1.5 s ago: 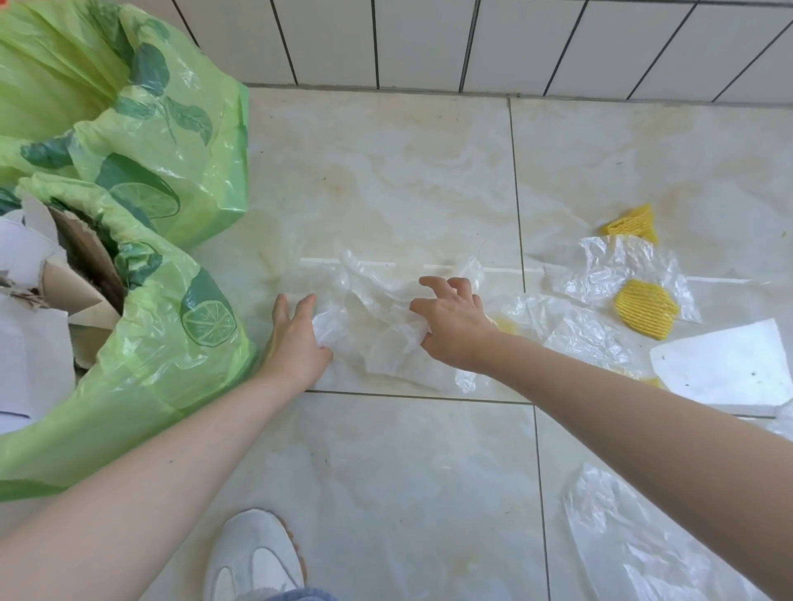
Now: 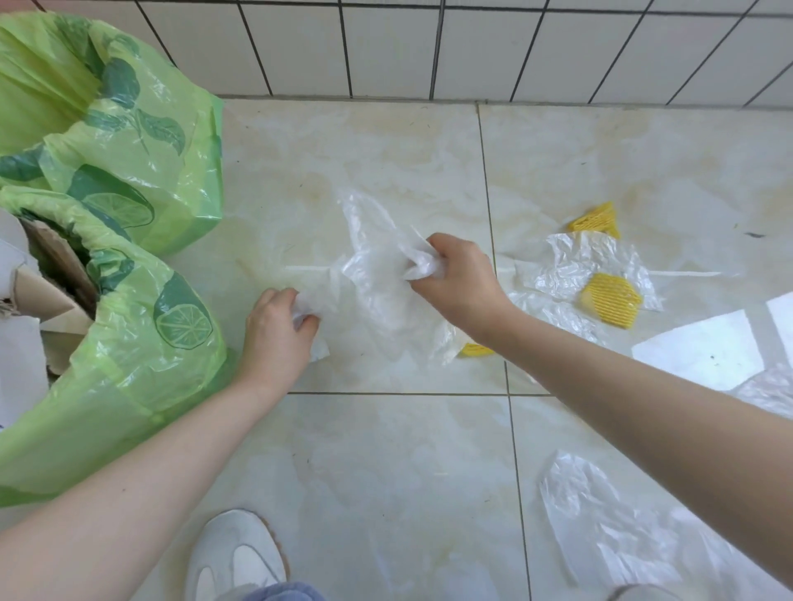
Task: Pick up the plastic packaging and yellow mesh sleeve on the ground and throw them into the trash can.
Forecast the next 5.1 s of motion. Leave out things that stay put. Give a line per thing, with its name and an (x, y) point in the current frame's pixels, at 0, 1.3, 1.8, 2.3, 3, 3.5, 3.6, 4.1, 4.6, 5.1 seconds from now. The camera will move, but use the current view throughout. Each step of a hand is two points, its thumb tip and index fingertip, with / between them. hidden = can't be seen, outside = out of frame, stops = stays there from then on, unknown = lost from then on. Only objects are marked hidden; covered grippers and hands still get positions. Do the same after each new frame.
crumpled clear plastic wrapper: (310, 310) (466, 381) (445, 368) (440, 342) (232, 216) outside outside outside hidden hidden
bunch of clear plastic packaging: (394, 279) (629, 384) (616, 389) (590, 327) (377, 249) (29, 43) outside (2, 74) (84, 156) (35, 130)
yellow mesh sleeve: (476, 348) (476, 348) (463, 312) (458, 320) (247, 179) outside outside outside outside hidden
yellow mesh sleeve: hidden hidden (601, 337) (545, 329) hidden hidden hidden hidden hidden hidden
left hand: (307, 315)/(299, 316) (431, 377)/(459, 354) (415, 364)/(439, 343) (414, 347)/(420, 341) (217, 215)/(240, 207) outside outside outside (69, 183)/(78, 144) (26, 75)/(33, 61)
right hand: (416, 272)/(433, 277) (627, 350)/(599, 320) (622, 370)/(604, 350) (604, 326)/(607, 327) (394, 230)/(392, 232) (84, 51)/(74, 56) outside (55, 63)/(54, 61) (75, 153)/(103, 136) (63, 34)/(60, 31)

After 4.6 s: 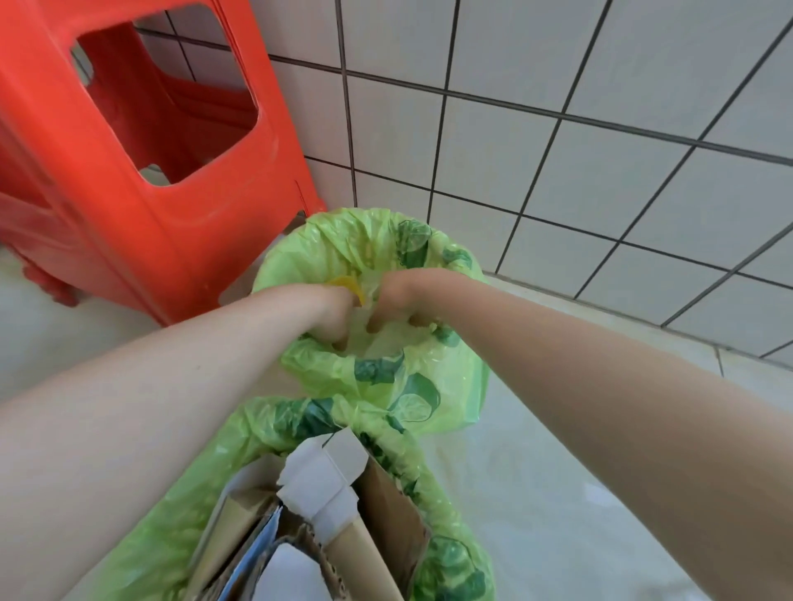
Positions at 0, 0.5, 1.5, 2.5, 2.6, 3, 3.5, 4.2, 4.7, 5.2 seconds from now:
clear plastic wrapper: outside outside (654, 587) outside (572, 588) (665, 595) (650, 550) (651, 538) (669, 592) outside
left hand: (348, 350)/(358, 306) (397, 288)/(392, 265) outside outside outside outside outside outside outside outside
right hand: (369, 329)/(384, 308) (463, 280)/(444, 263) outside outside outside outside outside outside outside outside

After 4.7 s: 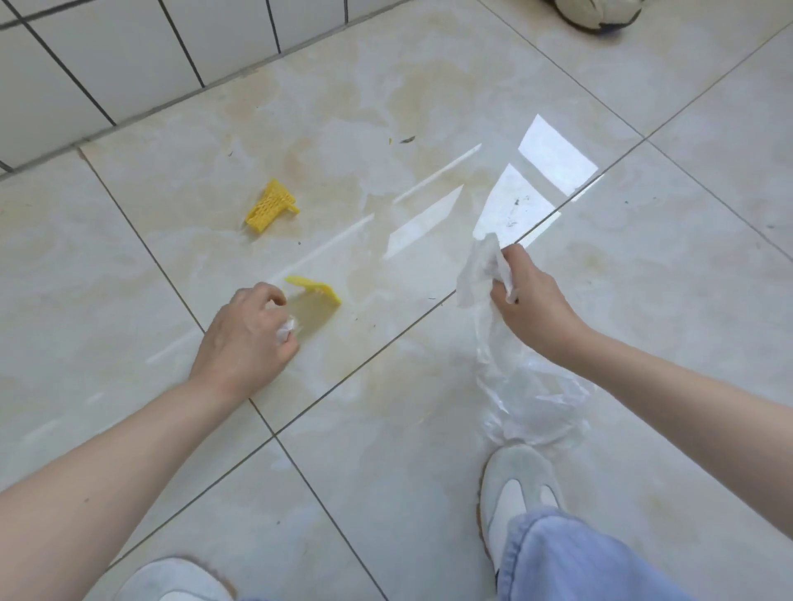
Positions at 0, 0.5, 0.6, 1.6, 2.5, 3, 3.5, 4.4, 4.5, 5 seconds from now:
wide yellow mesh sleeve: (312, 297) (340, 268) (340, 268) (344, 266) (334, 224) (287, 214) (352, 257) (242, 339) (194, 332) outside
clear plastic wrapper: (286, 328) (316, 358) hidden hidden (322, 239) (275, 227) (334, 268) (231, 361) (185, 354) outside
clear plastic bag: (486, 270) (537, 369) (539, 366) (510, 349) (453, 309) (465, 341) (511, 410) (392, 334) (341, 333) outside
large clear plastic bag: (530, 387) (529, 403) (530, 399) (521, 410) (525, 413) (525, 413) (540, 429) hidden hidden hidden
left hand: (287, 331)/(279, 340) (311, 365)/(319, 328) (322, 360)/(332, 314) (328, 302)/(335, 262) (317, 241)/(316, 232) (270, 231)/(268, 217) (332, 270)/(334, 257) (232, 364)/(230, 346) (185, 357)/(179, 334) outside
right hand: (501, 281)/(499, 276) (550, 378)/(564, 357) (556, 370)/(563, 362) (518, 336)/(520, 329) (474, 284)/(465, 270) (475, 317)/(473, 288) (528, 392)/(510, 387) (384, 330)/(383, 315) (325, 323)/(327, 320) outside

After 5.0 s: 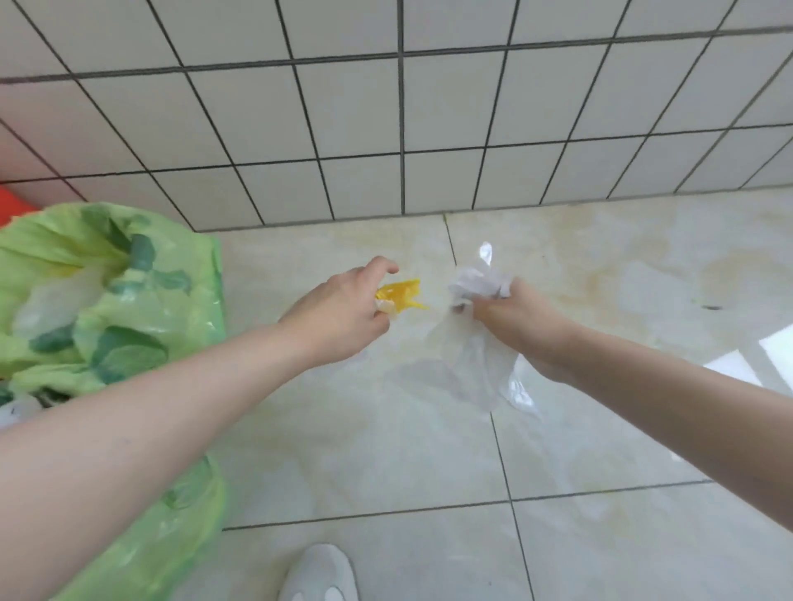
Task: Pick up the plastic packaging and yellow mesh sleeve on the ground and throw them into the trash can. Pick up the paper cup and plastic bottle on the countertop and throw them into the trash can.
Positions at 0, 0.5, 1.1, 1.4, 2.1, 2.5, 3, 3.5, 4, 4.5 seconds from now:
wide yellow mesh sleeve: (399, 295) (148, 209) outside (0, 238) (33, 269) (21, 275) stops
clear plastic wrapper: (383, 305) (89, 296) (5, 275) hidden hidden hidden hidden hidden hidden hidden
clear plastic bag: (473, 341) (214, 228) (37, 232) (51, 279) (43, 282) outside stops
left hand: (382, 307)/(397, 269) (127, 226)/(122, 196) outside (60, 303)/(60, 289) (27, 310)/(33, 299) outside unknown
right hand: (466, 308)/(452, 315) (223, 214)/(207, 209) (10, 213)/(56, 187) (77, 271)/(63, 243) (71, 280)/(51, 242) outside unknown

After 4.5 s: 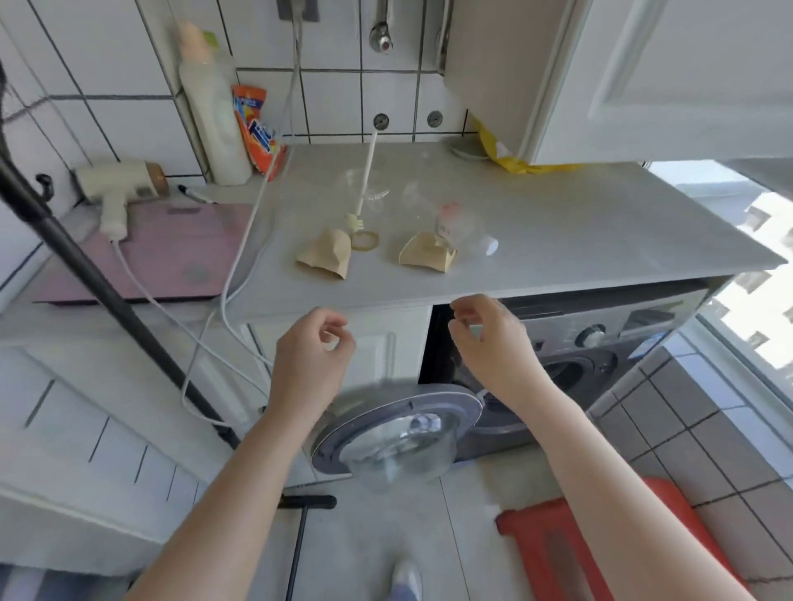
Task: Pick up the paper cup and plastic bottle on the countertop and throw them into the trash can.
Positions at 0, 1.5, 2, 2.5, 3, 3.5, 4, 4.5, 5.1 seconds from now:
crushed brown paper cup: (326, 253) (379, 302) (591, 566) outside outside outside outside outside outside
flattened brown paper cup: (426, 253) (461, 347) outside outside outside outside outside hidden hidden
left hand: (345, 331)/(348, 325) (386, 318)/(384, 289) (585, 560)/(594, 544) outside outside outside outside outside outside
right hand: (457, 320)/(452, 303) (472, 356)/(467, 341) outside outside outside outside outside outside outside

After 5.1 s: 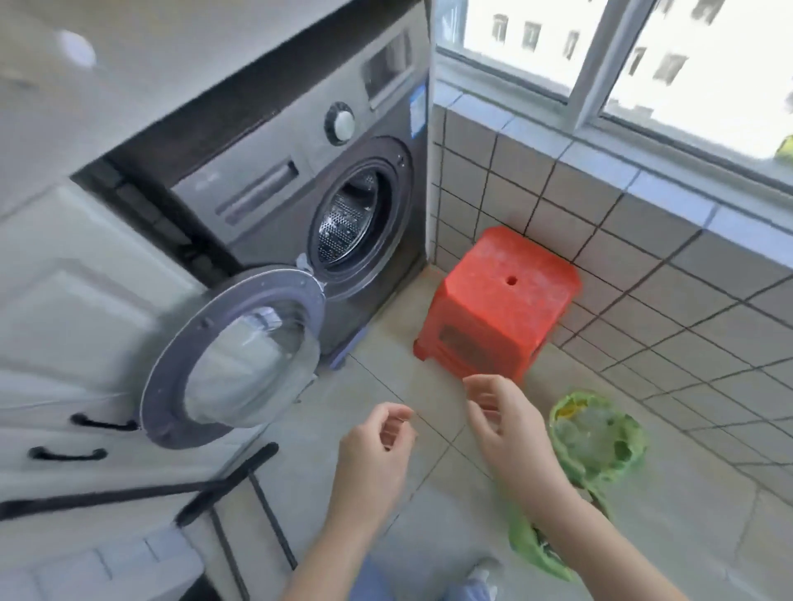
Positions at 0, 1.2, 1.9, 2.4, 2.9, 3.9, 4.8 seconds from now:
clear plastic cup with straw: outside outside outside outside outside (642, 407) (598, 408)
clear plastic bottle with red label: (2, 45) (2, 45) outside outside (95, 159) outside (615, 460)
left hand: (406, 428)/(419, 423) outside outside outside outside (674, 466)/(630, 403) (604, 430)/(595, 387)
right hand: (470, 404)/(462, 385) outside outside outside (65, 161)/(100, 118) outside (626, 448)/(630, 457)

